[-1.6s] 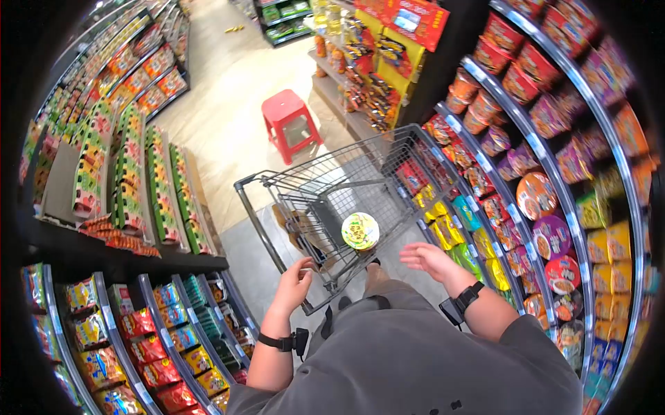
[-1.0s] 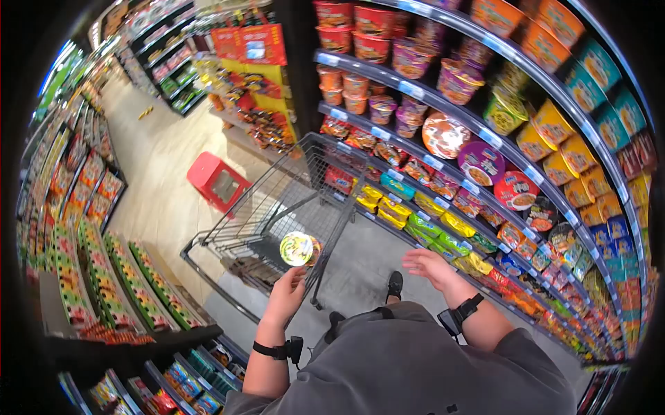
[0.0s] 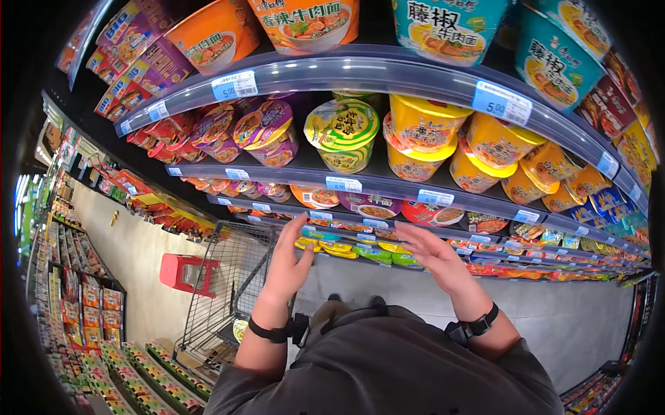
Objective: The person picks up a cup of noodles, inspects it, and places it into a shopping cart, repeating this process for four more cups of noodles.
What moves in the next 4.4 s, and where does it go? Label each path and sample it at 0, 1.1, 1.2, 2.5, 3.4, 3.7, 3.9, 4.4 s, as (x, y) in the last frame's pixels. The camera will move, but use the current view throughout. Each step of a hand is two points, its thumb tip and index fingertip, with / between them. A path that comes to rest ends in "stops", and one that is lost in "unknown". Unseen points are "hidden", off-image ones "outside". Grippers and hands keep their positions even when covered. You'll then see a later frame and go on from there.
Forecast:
green and yellow noodle cup: (342, 134) (337, 137) (337, 141) (289, 318) (212, 383) (207, 365) (197, 341) (228, 295)
left hand: (310, 247)/(307, 217) (311, 172)/(309, 130) (308, 179)/(305, 137) (287, 347)/(267, 322) (223, 397)/(215, 384) (214, 380)/(208, 368) (203, 355)/(199, 343) (228, 302)/(231, 302)
right hand: (416, 260)/(403, 225) (367, 200)/(375, 144) (376, 205)/(378, 147) (345, 324)/(316, 296) (236, 387)/(230, 366) (228, 366)/(227, 347) (216, 336)/(216, 323) (235, 287)/(240, 288)

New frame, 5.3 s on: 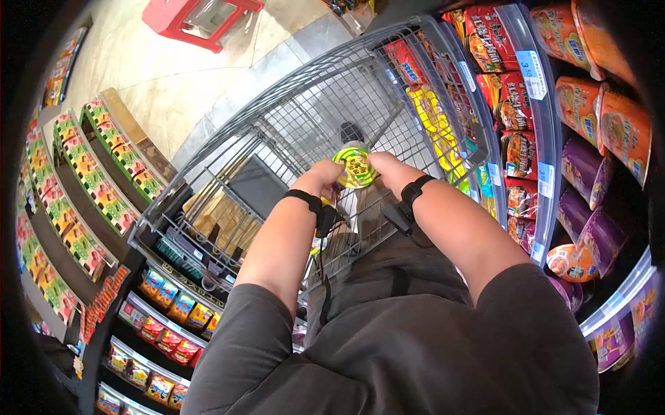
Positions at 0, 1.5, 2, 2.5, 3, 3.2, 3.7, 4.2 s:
green and yellow noodle cup: (354, 168) (360, 185) stops
left hand: (346, 164)/(337, 176) (285, 350)/(287, 339) (412, 359)/(424, 349) (483, 354)/(496, 343) (516, 363)/(531, 352) (561, 365)/(578, 356) unknown
right hand: (365, 158)/(361, 161) (442, 339)/(440, 328) (471, 348)/(473, 340) (511, 351)/(513, 344) (531, 374)/(538, 366) (548, 383)/(559, 372) unknown

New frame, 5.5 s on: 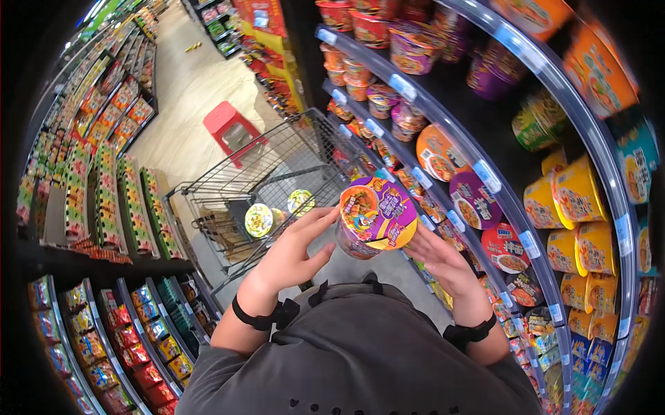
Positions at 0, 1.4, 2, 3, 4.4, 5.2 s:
purple noodle cup: (376, 217) (243, 185) (292, 190) (291, 193) stops
left hand: (331, 248)/(342, 208) (224, 194)/(226, 185) (282, 189)/(279, 198) (277, 192)/(276, 194) (263, 209)/(270, 201) (353, 180)/(360, 168)
right hand: (425, 266)/(415, 222) (260, 186)/(262, 180) (297, 184)/(296, 189) (300, 189)/(299, 193) (389, 253)/(383, 244) (467, 235)/(458, 220)

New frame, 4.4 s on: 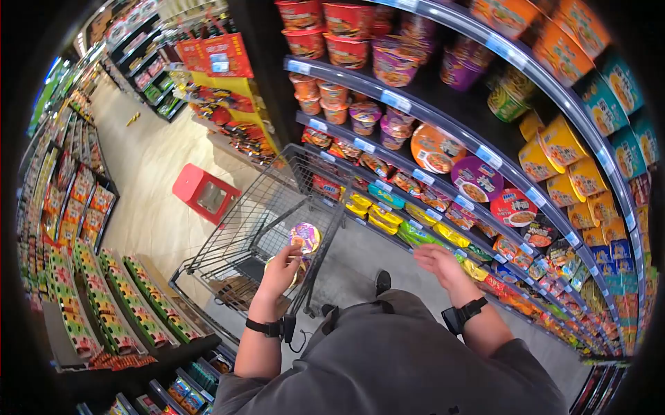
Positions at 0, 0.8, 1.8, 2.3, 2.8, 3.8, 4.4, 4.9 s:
purple noodle cup: (396, 61) (396, 61) (397, 60) (407, 57) (413, 141) (315, 278) (265, 323) (274, 278)
left hand: (297, 260)/(299, 249) (383, 201)/(382, 188) (374, 69)/(367, 51) (382, 78)/(374, 51) (388, 166)/(379, 136) (305, 313)/(287, 289) (257, 343)/(247, 324) (263, 293)/(257, 279)
right hand: (429, 253)/(420, 247) (492, 211)/(480, 202) (436, 76)/(431, 61) (449, 86)/(439, 64) (475, 172)/(451, 142) (375, 288)/(343, 262) (299, 328)/(284, 308) (304, 272)/(294, 263)

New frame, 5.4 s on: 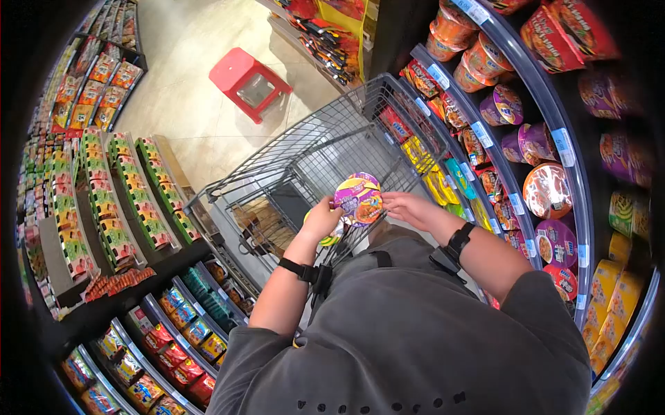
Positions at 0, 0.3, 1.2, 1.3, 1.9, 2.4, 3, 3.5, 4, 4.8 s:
green and yellow noodle cup: (327, 232) (327, 232) (324, 227) (325, 227) (303, 250) (321, 330) (443, 347) (536, 331) (578, 306) (611, 247)
left hand: (341, 210)/(333, 199) (347, 202)/(338, 194) (309, 227)/(301, 220) (310, 230)/(304, 224) (280, 262)/(271, 241) (319, 357)/(290, 299) (425, 374)/(436, 302) (512, 353)/(542, 310) (552, 332)/(583, 286) (603, 258)/(626, 220)
right hand: (387, 203)/(378, 196) (385, 194)/(378, 190) (347, 233)/(344, 233) (346, 236)/(343, 233) (327, 250)/(325, 250) (372, 346)/(363, 349) (460, 369)/(457, 352) (526, 367)/(537, 337) (560, 351)/(574, 319) (600, 296)/(614, 270)

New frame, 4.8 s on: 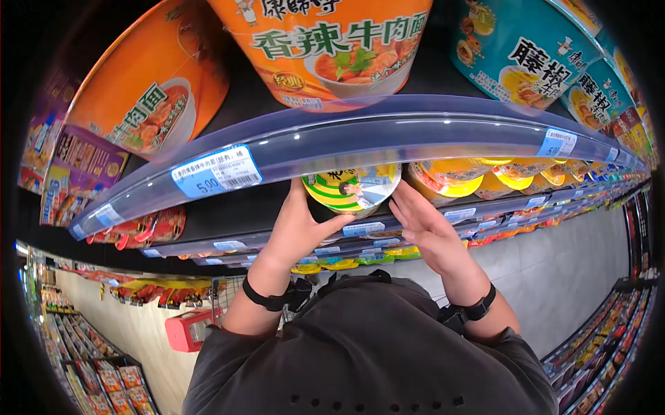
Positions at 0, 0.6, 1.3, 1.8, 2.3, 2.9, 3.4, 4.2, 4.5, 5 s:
purple noodle cup: (271, 351) (271, 351) (271, 351) (271, 351) (271, 351) (271, 351) (271, 351) (271, 349) (260, 361) (232, 414)
left hand: (350, 220)/(312, 155) (353, 217)/(298, 155) (328, 362)/(300, 353) outside outside outside (261, 410)/(250, 404) (270, 361)/(269, 359) (259, 372)/(253, 367) outside
right hand: (405, 239)/(395, 177) (447, 258)/(427, 214) (460, 302)/(442, 294) (407, 349)/(389, 343) outside/(307, 407) outside/(286, 407) (267, 361)/(265, 358) (278, 342)/(281, 340) (261, 352)/(265, 353) (224, 393)/(227, 399)

